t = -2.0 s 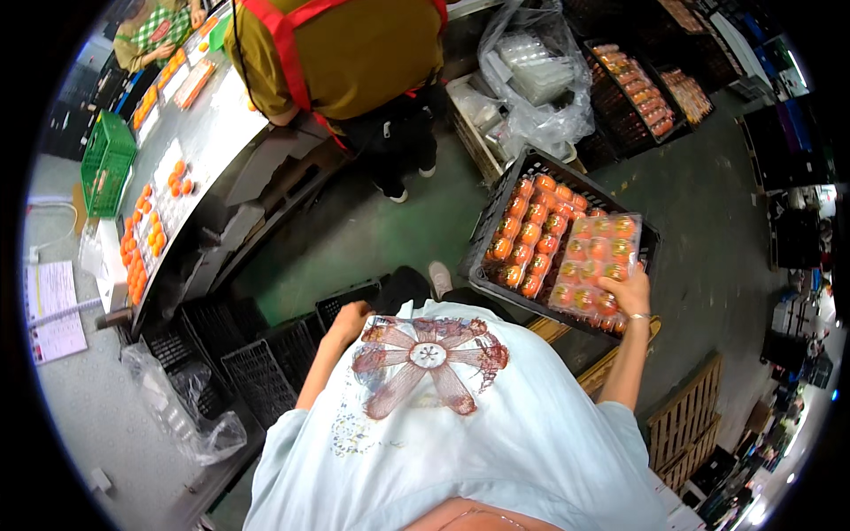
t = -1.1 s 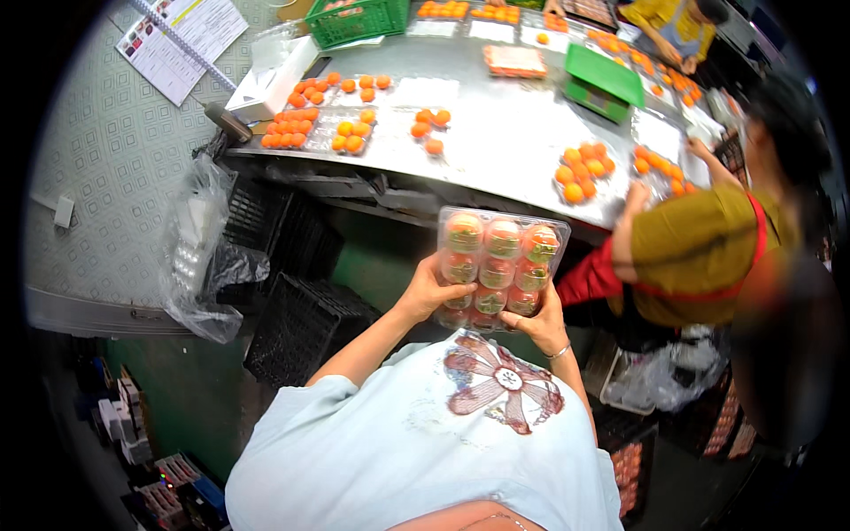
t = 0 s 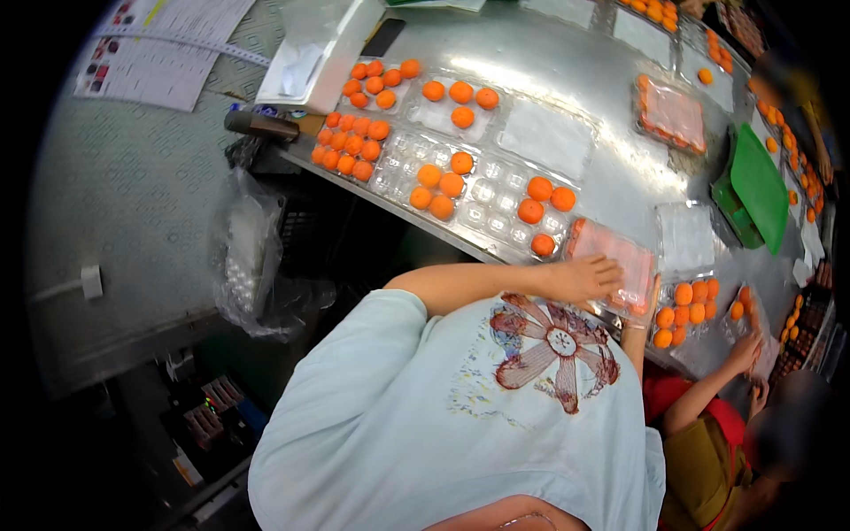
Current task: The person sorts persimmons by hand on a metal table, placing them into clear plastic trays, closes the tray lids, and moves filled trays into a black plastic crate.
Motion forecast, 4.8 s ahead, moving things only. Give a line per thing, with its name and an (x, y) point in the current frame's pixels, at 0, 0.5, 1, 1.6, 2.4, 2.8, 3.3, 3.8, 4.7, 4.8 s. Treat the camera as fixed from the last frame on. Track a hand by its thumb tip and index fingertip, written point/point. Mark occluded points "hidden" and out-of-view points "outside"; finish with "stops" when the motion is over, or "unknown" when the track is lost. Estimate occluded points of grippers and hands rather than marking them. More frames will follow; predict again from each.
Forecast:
clear plastic clamshell tray of persimmons: (611, 269) (603, 260) (606, 256) (608, 250) (600, 258) (601, 261) (596, 261) (606, 262) (598, 256) (598, 256)
orange persimmon with dark blemish: hidden hidden hidden hidden (623, 299) (623, 299) (623, 299) (629, 303) (423, 190) (423, 190)
left hand: (591, 303)/(620, 281) (589, 294)/(595, 285) (602, 305)/(612, 295) (601, 306)/(614, 299) (603, 291)/(622, 292) (623, 168)/(635, 165) (561, 172)/(580, 155) (477, 237)/(462, 249) (410, 219)/(427, 163) (413, 218)/(429, 162)
right hand: (661, 277)/(641, 258) (651, 309)/(629, 289) (602, 305)/(600, 296) (609, 294)/(607, 289) (581, 295)/(588, 292) (582, 301)/(586, 304) (614, 313)/(638, 297) (619, 311)/(642, 298) (465, 198)/(423, 179) (465, 197)/(421, 179)

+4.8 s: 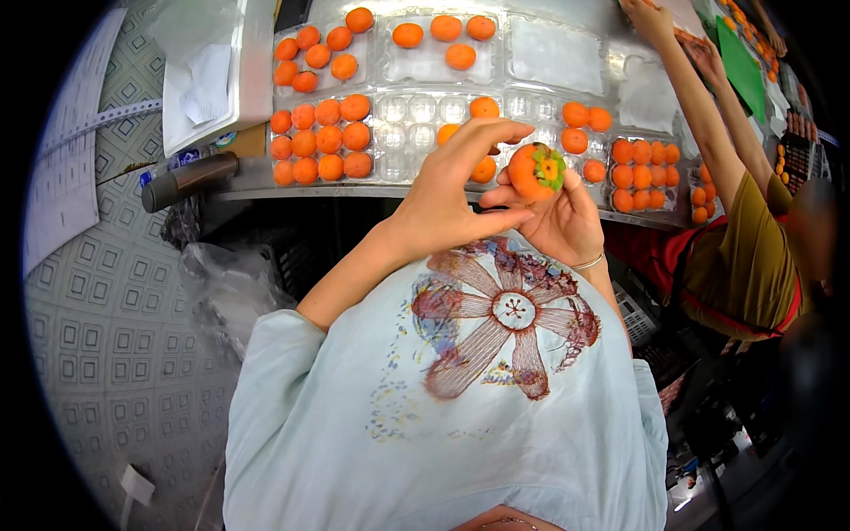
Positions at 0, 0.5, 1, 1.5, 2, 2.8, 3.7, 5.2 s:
orange persimmon with dark blemish: (535, 171) (542, 171) (566, 170) (500, 124) (404, 62) (414, 59) stops
orange persimmon: (657, 199) (657, 199) (657, 199) (657, 199) (657, 199) (654, 199) (617, 186) (539, 165)
left hand: (523, 209)/(528, 133) (540, 195)/(548, 142) (562, 192)/(574, 130) (505, 142)/(499, 104) (419, 67)/(386, 45) (485, 121)/(475, 105) (596, 213)/(617, 162) (527, 182)/(529, 155)
right hand: (569, 162)/(504, 154) (558, 154)/(502, 157) (589, 158)/(541, 150) (553, 144)/(511, 147) (622, 219)/(633, 210) (641, 205)/(657, 198) (623, 176)/(594, 166) (622, 214)/(644, 202)

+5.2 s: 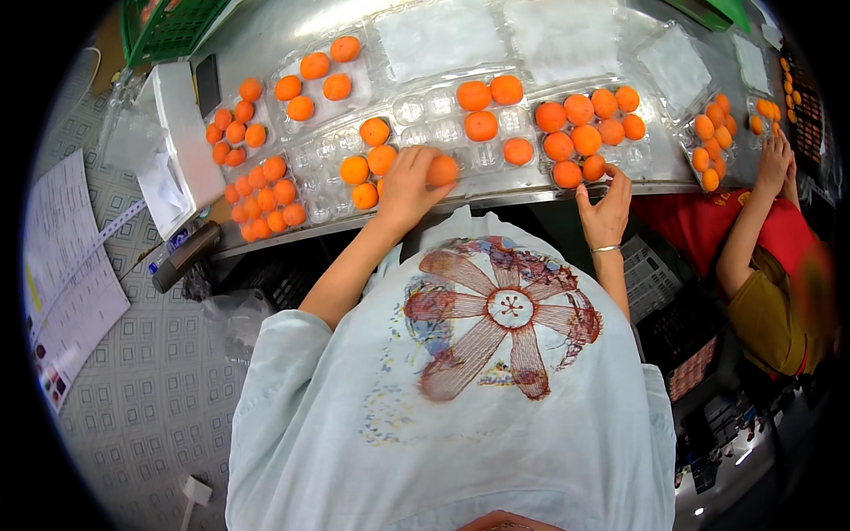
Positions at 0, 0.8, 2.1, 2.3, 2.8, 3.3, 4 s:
orange persimmon: (594, 167) (596, 168) (383, 260) (364, 269) (386, 252) (419, 229) (420, 216)
left hand: (449, 183)/(440, 156) (433, 184)/(427, 155) (443, 270)/(444, 189) (429, 270)/(427, 200) (439, 243)/(433, 176) (456, 224)/(454, 164) (452, 198)/(467, 157)
right hand: (583, 185)/(608, 166) (591, 182)/(609, 161) (515, 193)/(479, 211) (495, 213)/(458, 205) (439, 243)/(453, 183) (452, 225)/(472, 179) (464, 213)/(482, 172)

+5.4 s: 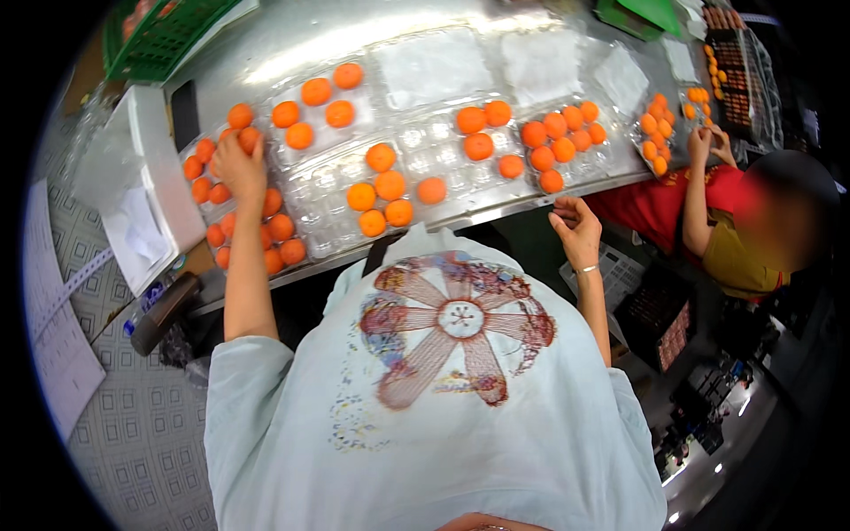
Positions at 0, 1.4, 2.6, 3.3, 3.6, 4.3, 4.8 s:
orange persimmon: (596, 133) (603, 153) (513, 189) (275, 166) (326, 161) (438, 198) (606, 119)
left hand: (259, 136)/(235, 131) (576, 189)/(575, 137) (529, 208)/(521, 165) (293, 169)/(270, 150) (341, 181)/(320, 138) (444, 221)/(459, 160) (456, 172)/(461, 137)
right hand: (552, 215)/(559, 199) (609, 171)/(619, 136) (523, 214)/(523, 166) (483, 197)/(473, 166) (448, 190)/(432, 154) (465, 195)/(428, 170) (630, 122)/(617, 103)

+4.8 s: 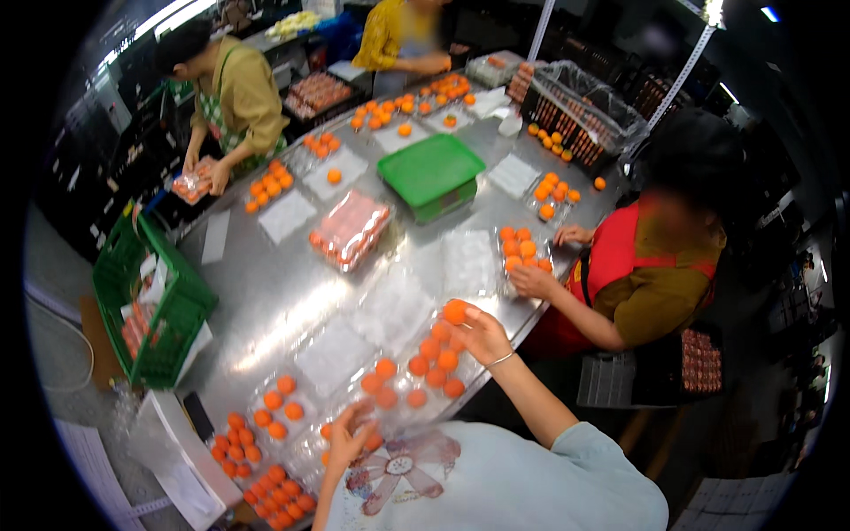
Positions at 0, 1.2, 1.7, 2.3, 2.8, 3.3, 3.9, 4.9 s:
orange persimmon: hidden (451, 315) (454, 310) (392, 397) (356, 437) (342, 429) (338, 472) (323, 439)
left hand: (373, 425)/(364, 401) (394, 435)/(386, 423) (390, 447)/(381, 437) (385, 439)/(355, 399) (359, 463)/(333, 438) (303, 475)/(303, 479) (330, 489)/(324, 464) (320, 449)/(316, 430)
right hand: (467, 303)/(452, 295) (462, 323)/(444, 304) (459, 315)/(446, 302) (390, 409)/(378, 389) (359, 455)/(332, 423) (336, 414)/(319, 444) (330, 462)/(329, 469) (429, 436)/(423, 424)

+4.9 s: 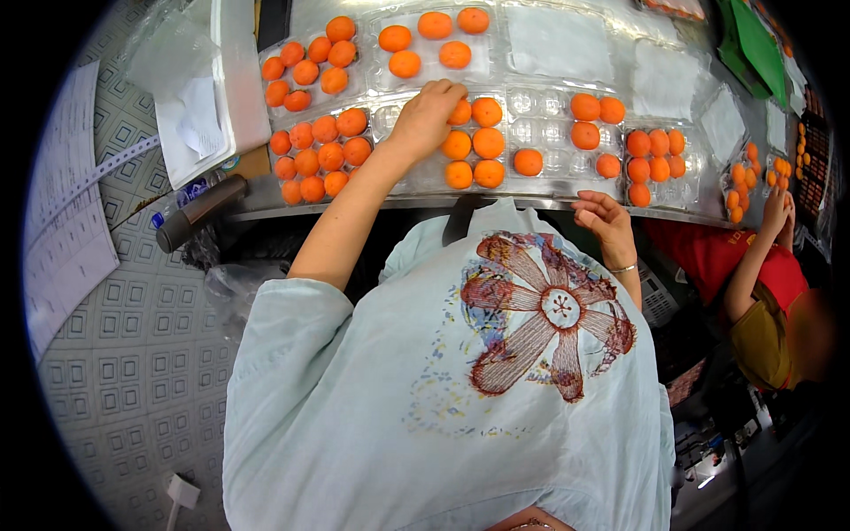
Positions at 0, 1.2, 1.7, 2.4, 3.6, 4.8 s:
orange persimmon: (457, 112) (452, 112) (448, 111) (519, 132) (529, 131) (529, 131)
orange persimmon: (639, 195) (639, 195) (639, 195) (639, 195) (642, 198) (653, 216)
left hand: (444, 119)/(462, 96) (437, 120)/(452, 99) (447, 123)/(445, 101) (514, 143)/(521, 119) (526, 170)/(528, 153) (633, 187)/(633, 177)
right hand: (580, 212)/(580, 194) (628, 221)/(630, 205) (627, 219)/(628, 202) (625, 222)/(627, 206) (624, 202)/(646, 191) (619, 223)/(654, 181)

